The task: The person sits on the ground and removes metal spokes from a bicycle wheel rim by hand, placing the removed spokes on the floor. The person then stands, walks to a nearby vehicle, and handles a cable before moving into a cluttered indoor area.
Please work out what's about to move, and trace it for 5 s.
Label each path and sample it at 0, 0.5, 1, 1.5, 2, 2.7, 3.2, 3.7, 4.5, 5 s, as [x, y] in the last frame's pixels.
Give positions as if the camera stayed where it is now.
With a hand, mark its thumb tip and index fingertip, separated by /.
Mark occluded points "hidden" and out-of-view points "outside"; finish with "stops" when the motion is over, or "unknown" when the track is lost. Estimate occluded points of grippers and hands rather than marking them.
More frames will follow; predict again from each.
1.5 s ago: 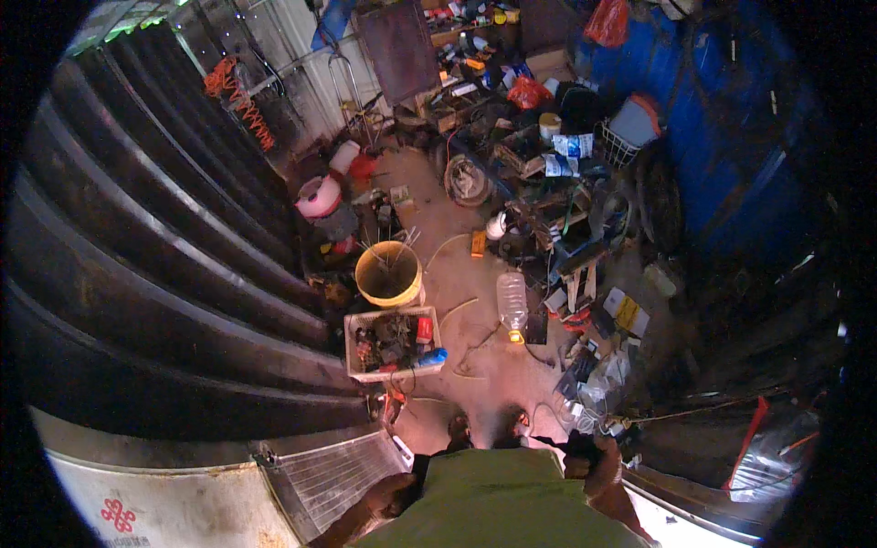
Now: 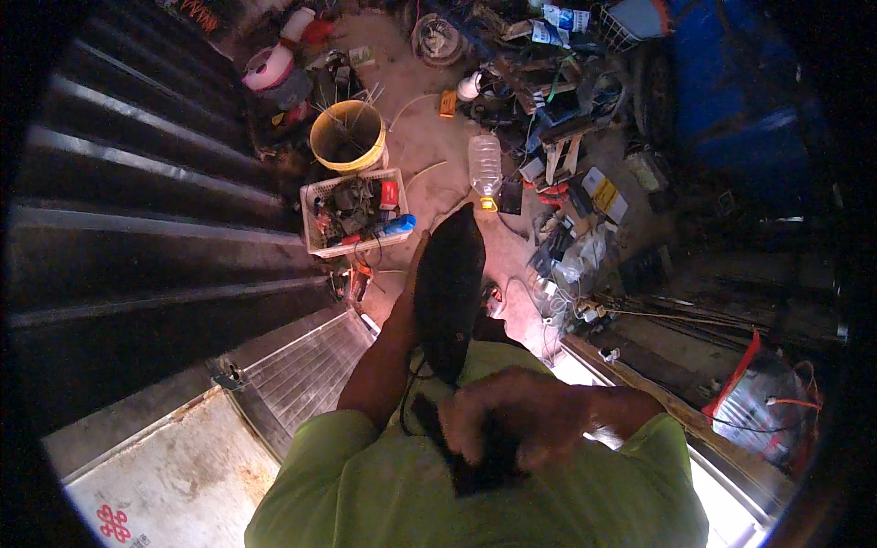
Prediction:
black zippered waist pouch: [449, 292] [464, 310] [472, 314] [548, 292] [629, 269] [630, 261] [599, 180] [588, 159] [570, 94] [521, 45]
left hand: [429, 232]/[468, 232] [459, 237]/[497, 247] [473, 243]/[488, 251] [558, 251]/[551, 233] [617, 297]/[632, 279] [607, 286]/[614, 284] [595, 165]/[602, 163] [620, 107]/[622, 102] [583, 55]/[583, 54] [567, 37]/[568, 39]
right hand: [526, 473]/[469, 456] [485, 306]/[503, 306] [508, 289]/[504, 284] [597, 276]/[564, 248] [654, 270]/[631, 241] [639, 266]/[618, 240] [605, 196]/[586, 179] [595, 172]/[574, 160] [578, 102]/[562, 96] [539, 52]/[514, 53]

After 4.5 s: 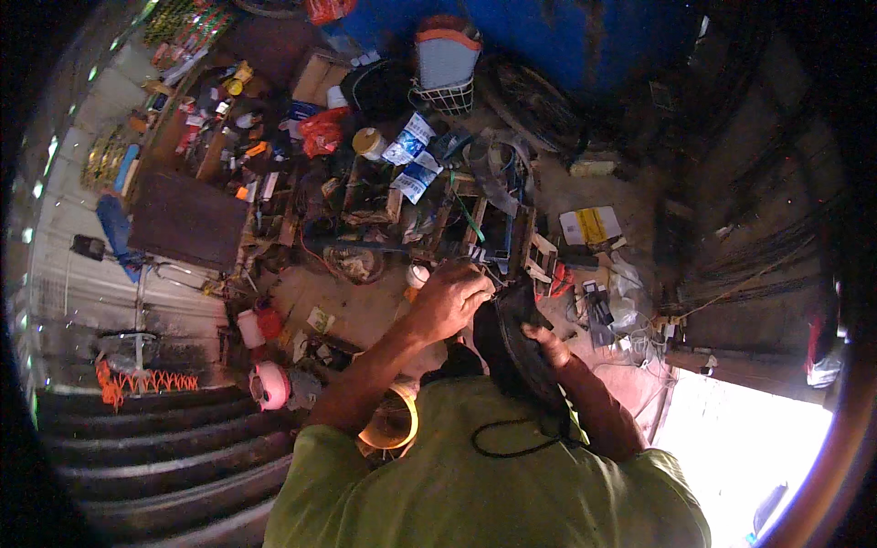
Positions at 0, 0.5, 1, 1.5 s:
black zippered waist pouch: [515, 342] [430, 318] [438, 327] [483, 355]
left hand: [487, 296]/[486, 291] [449, 252]/[451, 248] [429, 300]/[441, 267] [466, 329]/[484, 288]
right hand: [526, 326]/[507, 323] [450, 314]/[432, 315] [474, 294]/[444, 288] [495, 327]/[490, 303]

